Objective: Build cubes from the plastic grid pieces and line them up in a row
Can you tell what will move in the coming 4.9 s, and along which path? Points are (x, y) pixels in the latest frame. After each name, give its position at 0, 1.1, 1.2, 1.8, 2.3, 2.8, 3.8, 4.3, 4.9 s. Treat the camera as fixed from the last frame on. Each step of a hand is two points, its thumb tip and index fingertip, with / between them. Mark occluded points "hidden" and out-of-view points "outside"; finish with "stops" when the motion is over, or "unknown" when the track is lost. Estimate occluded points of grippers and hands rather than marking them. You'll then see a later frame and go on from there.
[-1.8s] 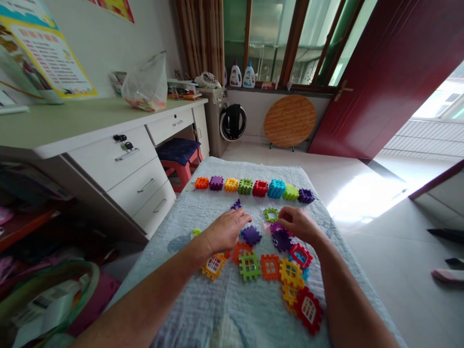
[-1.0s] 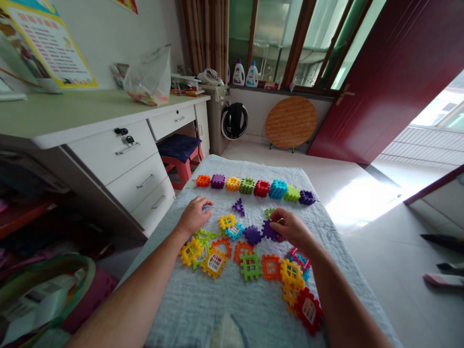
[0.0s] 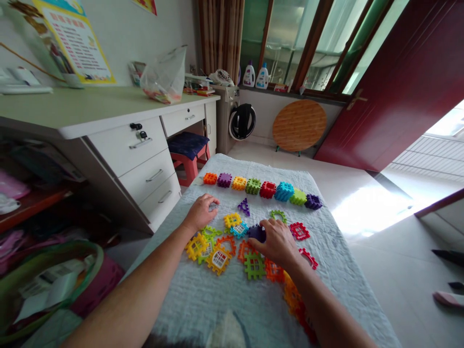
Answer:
dark purple square piece: (254, 234) (261, 231) (261, 231) (308, 203) (316, 196) (315, 200) stops
dark purple square piece: (259, 231) (261, 228) (262, 229) (309, 201) (317, 194) (315, 198) stops
yellow square frame piece: (233, 220) (233, 220) (233, 220) (233, 220) (233, 220) (233, 220) (233, 220) (233, 220) (234, 211)
yellow lattice square piece: (293, 276) (293, 276) (293, 276) (293, 276) (293, 276) (293, 276) (278, 257) (260, 234) (266, 239)
yellow grid square piece: (291, 292) (291, 292) (291, 292) (291, 292) (291, 292) (291, 292) (279, 272) (257, 249) (264, 256)
red window piece: (309, 315) (309, 315) (309, 315) (309, 315) (309, 315) (309, 315) (296, 275) (276, 249) (277, 246)
orange square piece: (274, 270) (274, 270) (274, 270) (274, 270) (274, 270) (274, 270) (263, 253) hidden hidden
yellow window piece: (219, 258) (219, 258) (219, 258) (219, 258) (219, 258) (219, 258) (218, 260) (229, 251) (228, 255)
lime green triangle piece: (211, 233) (211, 233) (211, 233) (211, 233) (211, 233) (211, 233) (211, 238) (216, 235) (222, 236)
left hand: (216, 209)/(219, 205) (216, 209)/(219, 205) (215, 209)/(219, 205) (216, 209)/(219, 205) (216, 209)/(219, 205) (217, 209)/(219, 205) (201, 282)/(214, 229) (223, 248)/(224, 232) (234, 217)/(237, 209)
right hand: (250, 239)/(260, 232) (257, 238)/(261, 226) (258, 238)/(261, 226) (305, 210)/(305, 198) (317, 202)/(313, 192) (315, 204)/(317, 188) (295, 296)/(281, 249) (272, 237)/(266, 231) (276, 228)/(271, 226)

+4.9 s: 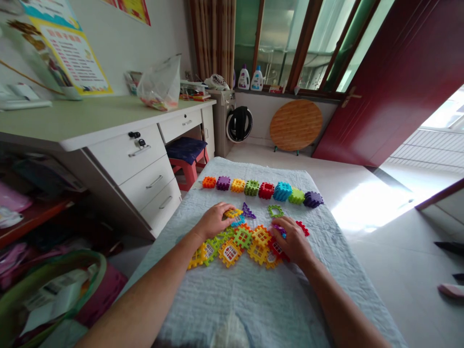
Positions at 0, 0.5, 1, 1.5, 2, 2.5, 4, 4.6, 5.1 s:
dark purple triangle piece: (248, 211) (249, 211) (305, 192) (317, 197) stops
yellow grid square piece: (198, 256) (198, 256) (198, 256) (198, 256) (198, 256) (198, 256) (198, 256) (191, 244) (223, 208)
red window piece: (277, 246) (287, 248) stops
left hand: (233, 219)/(236, 211) (224, 214)/(228, 204) (221, 213)/(225, 207) (223, 213)/(225, 208) (223, 213)/(225, 208) (226, 218)/(227, 207) (211, 229)/(214, 217) (189, 252)/(200, 234) (218, 219)/(227, 203)
right hand: (275, 229)/(270, 226) (255, 218)/(250, 214) (307, 196)/(307, 198) (322, 198)/(322, 196) (319, 199)/(322, 196) (326, 200)/(331, 196) (264, 237)/(262, 225) (264, 237)/(262, 229) (267, 239)/(263, 231)

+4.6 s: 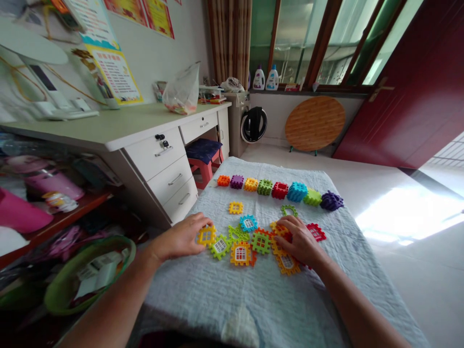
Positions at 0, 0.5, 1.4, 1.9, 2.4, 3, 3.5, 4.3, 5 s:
yellow square frame piece: (236, 208) (236, 208) (242, 203) (254, 180) (256, 181) (252, 181) stops
yellow grid square piece: (207, 236) (237, 206) (241, 202) (253, 179) stops
left hand: (205, 243)/(215, 227) (232, 215)/(241, 201) (238, 209)/(240, 200) (249, 185)/(253, 178) (250, 190)/(253, 183) (252, 179)/(254, 166) (238, 200)/(240, 194) (233, 208)/(236, 206) (233, 209)/(237, 206)
right hand: (277, 236)/(275, 227) (280, 237)/(276, 229) (280, 238)/(276, 228) (280, 238)/(276, 229) (280, 238)/(275, 228) (280, 238)/(276, 228) (302, 219)/(295, 217) (303, 220)/(298, 220) (314, 220)/(309, 217)

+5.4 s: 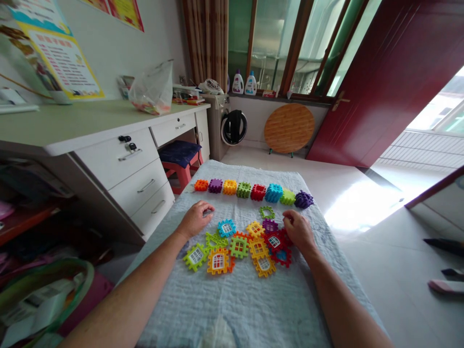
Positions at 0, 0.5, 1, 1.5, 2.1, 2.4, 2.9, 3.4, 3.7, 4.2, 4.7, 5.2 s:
green square ring piece: (267, 212) (268, 212) (276, 212) (277, 216) (272, 208) (245, 186) stops
blue window piece: (226, 228) (226, 228) (226, 228) (226, 228) (226, 228) (226, 228) (226, 228) (226, 228) (226, 228) (228, 221) (222, 215) (223, 216)
left hand: (211, 215)/(215, 211) (211, 215)/(214, 212) (211, 215)/(215, 212) (212, 215)/(215, 212) (211, 215)/(214, 213) (210, 216)/(214, 213) (211, 216)/(214, 212) (211, 216)/(214, 213) (218, 223)/(219, 213) (225, 225)/(227, 223) (214, 207)/(216, 206) (209, 212)/(213, 210)
right hand: (287, 219)/(282, 216) (278, 222)/(269, 216) (282, 215)/(280, 214) (279, 216)/(285, 211) (270, 213)/(272, 203) (249, 192)/(249, 182) (245, 191)/(245, 180) (275, 214)/(275, 205) (284, 218)/(283, 215) (282, 221)/(281, 217) (277, 219)/(276, 212) (227, 226)/(218, 210)

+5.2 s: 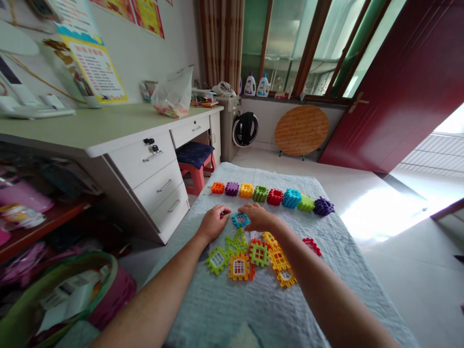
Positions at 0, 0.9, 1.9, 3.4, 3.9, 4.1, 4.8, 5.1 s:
blue window piece: (241, 219) (295, 191) stops
violet grid square piece: (287, 235) (287, 235) (287, 235) (286, 227) (283, 226) (278, 231) (232, 182) (234, 183)
left hand: (228, 215)/(231, 213) (228, 214)/(230, 213) (229, 215)/(230, 213) (229, 216)/(231, 215) (278, 242)/(281, 220) (284, 245)/(281, 224) (229, 190)/(235, 179) (228, 189)/(236, 181)
right hand: (245, 230)/(236, 213) (298, 199)/(293, 187) (295, 246)/(291, 242) (295, 237)/(284, 217) (285, 235)/(284, 217) (279, 238)/(279, 220) (308, 218)/(306, 213) (308, 219)/(306, 213)

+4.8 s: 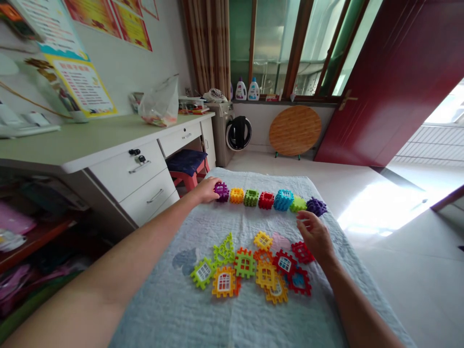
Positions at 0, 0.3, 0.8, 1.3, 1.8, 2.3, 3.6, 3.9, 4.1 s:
yellow lattice square piece: (263, 241) (263, 241) (263, 241) (263, 241) (262, 240) (272, 233) stops
yellow grid square piece: (266, 275) (266, 275) (266, 275) (266, 275) (266, 275) (265, 274) (280, 239) stops
left hand: (218, 196)/(224, 185) (218, 196)/(226, 187) (219, 196)/(225, 183) (232, 236)/(238, 223) (227, 246)/(234, 235) (225, 241)/(233, 233) (222, 236)/(230, 231) stops
right hand: (298, 221)/(297, 215) (299, 222)/(298, 216) (300, 222)/(299, 216) (292, 231)/(286, 228) (272, 248)/(258, 235) (268, 282)/(264, 258) (275, 244)/(280, 231) stops

